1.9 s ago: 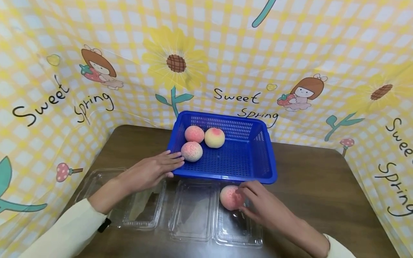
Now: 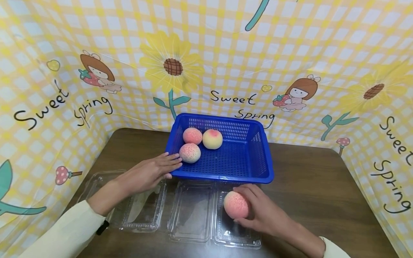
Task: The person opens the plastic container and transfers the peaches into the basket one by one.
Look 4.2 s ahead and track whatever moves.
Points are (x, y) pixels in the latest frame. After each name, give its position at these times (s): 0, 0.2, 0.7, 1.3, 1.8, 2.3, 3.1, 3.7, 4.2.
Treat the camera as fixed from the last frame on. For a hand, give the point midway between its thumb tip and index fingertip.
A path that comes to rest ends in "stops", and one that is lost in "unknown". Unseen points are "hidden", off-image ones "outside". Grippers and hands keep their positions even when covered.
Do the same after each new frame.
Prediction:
pink peach: (237, 205) (239, 203) (242, 190) (243, 165) (233, 152) (220, 142) (212, 142) (211, 148) hidden
right hand: (227, 204) (228, 201) (232, 188) (232, 165) (223, 152) (211, 141) (203, 142) (202, 147) unknown

